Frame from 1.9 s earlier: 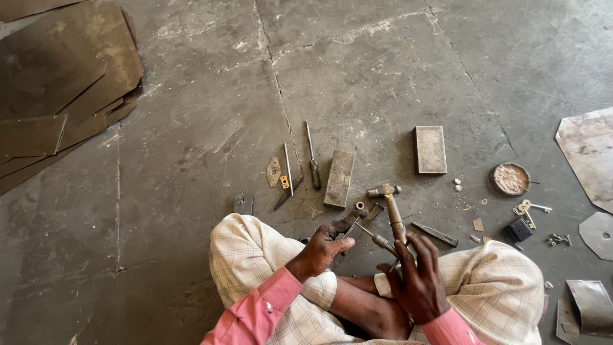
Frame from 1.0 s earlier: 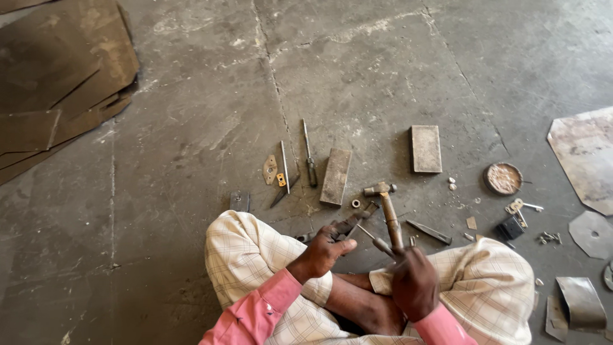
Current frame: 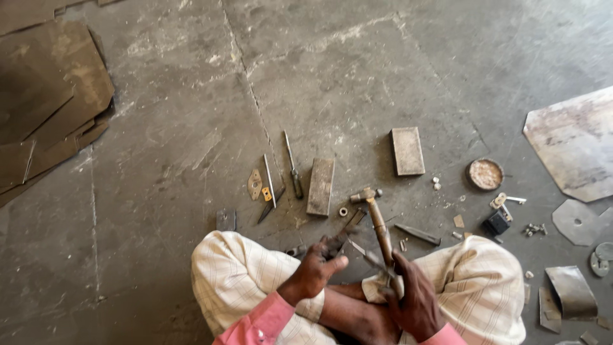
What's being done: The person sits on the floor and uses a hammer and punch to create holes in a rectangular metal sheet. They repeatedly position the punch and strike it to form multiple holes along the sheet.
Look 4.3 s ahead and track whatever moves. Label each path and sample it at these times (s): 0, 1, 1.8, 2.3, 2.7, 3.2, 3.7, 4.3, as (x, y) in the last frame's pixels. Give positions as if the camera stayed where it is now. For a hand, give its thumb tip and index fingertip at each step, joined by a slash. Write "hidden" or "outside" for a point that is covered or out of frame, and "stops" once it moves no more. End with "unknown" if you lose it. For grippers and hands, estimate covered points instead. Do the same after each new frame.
rectangular metal sheet with holes: (337, 252) (339, 258) (341, 260) (337, 257) (337, 260) (354, 274) stops
T-handle tap wrench (punch-like tool): (375, 262) (374, 265) (374, 269) (368, 265) (369, 269) (378, 284) stops
left hand: (348, 260)/(359, 230) (349, 267)/(362, 238) (349, 270)/(361, 240) (347, 266)/(359, 239) (345, 267)/(358, 237) (366, 291)/(365, 239) (366, 297)/(381, 262) (366, 297)/(380, 261)
right hand: (388, 285)/(396, 254) (396, 278)/(395, 281) (374, 307)/(391, 252) (382, 298)/(368, 269) (376, 296)/(399, 249) (382, 302)/(377, 297) (378, 310)/(391, 294) (376, 311)/(384, 297)

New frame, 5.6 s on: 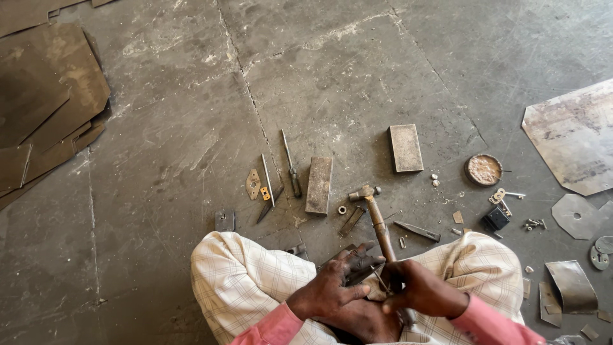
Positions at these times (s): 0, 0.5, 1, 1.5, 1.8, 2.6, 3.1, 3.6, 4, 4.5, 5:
rectangular metal sheet with holes: (356, 274) (356, 272) (367, 271) (303, 254) (252, 292) (251, 308) stops
T-handle tap wrench (punch-like tool): (384, 279) (386, 283) (405, 272) (417, 236) (349, 265) (304, 275) (297, 283) (308, 285) (308, 280) (303, 282) (304, 287)
left hand: (369, 290)/(382, 260) (365, 281)/(374, 248) (378, 290)/(370, 237) (329, 229)/(340, 207) (273, 257)/(265, 246) (273, 272)/(264, 270) (272, 275)/(265, 269) (279, 274)/(270, 268) (275, 277)/(271, 269) (277, 273)/(277, 261) (277, 275)/(274, 262)
right hand: (381, 314)/(392, 293) (372, 306)/(383, 296) (390, 272)/(395, 275) (409, 231)/(407, 233) (347, 280)/(340, 261) (294, 288)/(291, 277) (294, 301)/(290, 288) (315, 288)/(315, 274) (292, 308)/(287, 294) (296, 304)/(290, 287) (303, 306)/(300, 283)

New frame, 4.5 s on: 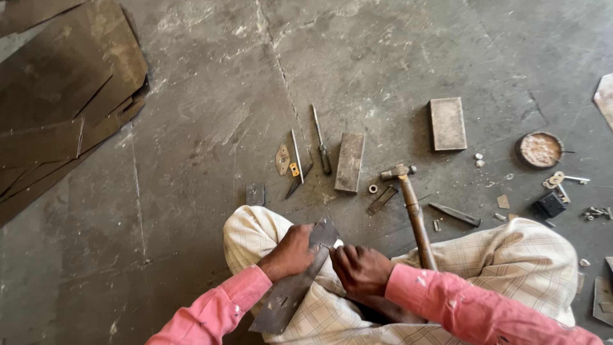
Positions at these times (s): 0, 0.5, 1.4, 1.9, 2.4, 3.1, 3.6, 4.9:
rectangular metal sheet with holes: (296, 277) (296, 278) (299, 276) (298, 282) (303, 281) (302, 283) (308, 279) (319, 287)
T-handle tap wrench (punch-like tool): (345, 255) (346, 260) (346, 252) (346, 255) (353, 262) (348, 258) (349, 250) (358, 257)
left hand: (319, 245)/(319, 233) (319, 246)/(316, 233) (321, 244)/(320, 224) (318, 260)/(316, 259) (318, 261)/(317, 254) (316, 263)/(319, 249) (317, 257)/(317, 250) (325, 262)/(323, 258)
right hand: (337, 276)/(331, 258) (344, 279)/(342, 256) (336, 281)/(329, 259) (342, 281)/(336, 254) (351, 273)/(354, 244) (345, 285)/(341, 251) (359, 277)/(365, 241) (377, 248)/(374, 253)

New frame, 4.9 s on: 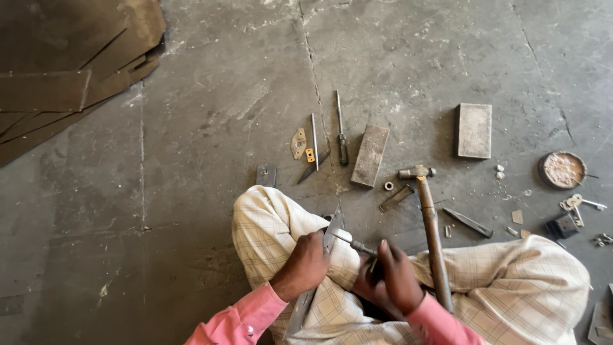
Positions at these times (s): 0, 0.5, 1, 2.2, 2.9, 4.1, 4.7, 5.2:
rectangular metal sheet with holes: (316, 272) (318, 272) (319, 274) (334, 224) (337, 225) (336, 227) (352, 248) (354, 250)
T-handle tap wrench (punch-like tool): (360, 247) (363, 245) (365, 249) (374, 237) (375, 243) (373, 245) stops
left hand: (325, 248)/(323, 244) (330, 247)/(326, 245) (329, 248)/(330, 246) (329, 234)/(331, 215) (334, 237)/(336, 219) (333, 234)/(339, 212) (343, 250)/(357, 225) (343, 254)/(356, 229)
right hand: (382, 241)/(375, 245) (380, 275)/(387, 245) (384, 251)/(378, 252) (400, 226)/(385, 233) (392, 236)/(371, 245) (373, 276)/(364, 252) (360, 269)/(367, 256) (365, 272)/(373, 258)

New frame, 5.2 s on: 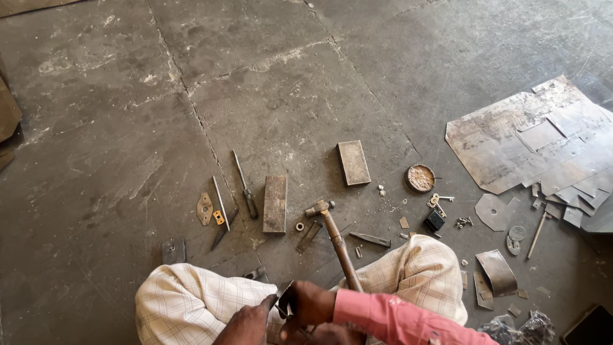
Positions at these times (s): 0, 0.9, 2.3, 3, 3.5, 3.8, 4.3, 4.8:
rectangular metal sheet with holes: (273, 316) (274, 316) (266, 321) (214, 321) (220, 322) (219, 324) stops
T-handle tap wrench (punch-like tool): (286, 304) (286, 310) (291, 311) (265, 311) (253, 319) (256, 324) (251, 319) (259, 321)
left hand: (263, 325)/(270, 294) (260, 336)/(269, 298) (253, 335)/(259, 312) (215, 315)/(211, 312) (222, 316)/(214, 321) (221, 318)/(216, 321) (216, 320)/(217, 320) (220, 318)/(220, 309)
right hand: (289, 334)/(293, 316) (287, 338)/(295, 322) outside/(294, 325) (257, 320)/(252, 313) (247, 331)/(243, 316) (250, 327)/(247, 318) (259, 334)/(243, 311) (264, 319)/(261, 300)

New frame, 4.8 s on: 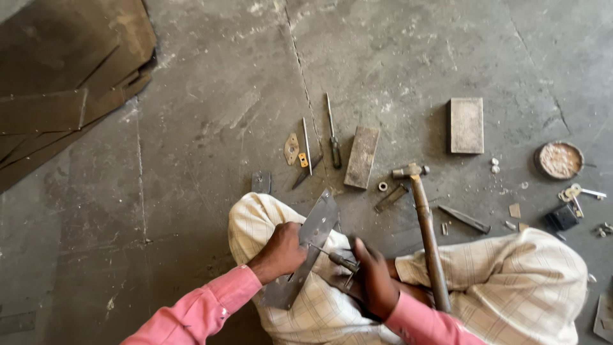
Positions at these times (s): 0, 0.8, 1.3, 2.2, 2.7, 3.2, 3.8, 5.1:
T-handle tap wrench (punch-like tool): (340, 260) (334, 257) (334, 250) (338, 253) (333, 253) (341, 253) (330, 251) (337, 249)
right hand: (345, 260)/(346, 240) (331, 268)/(327, 257) (335, 269)/(326, 250) (324, 272)/(324, 252) (334, 271)/(326, 247) (347, 268)/(354, 238) (325, 260)/(324, 246) (327, 267)/(331, 242)

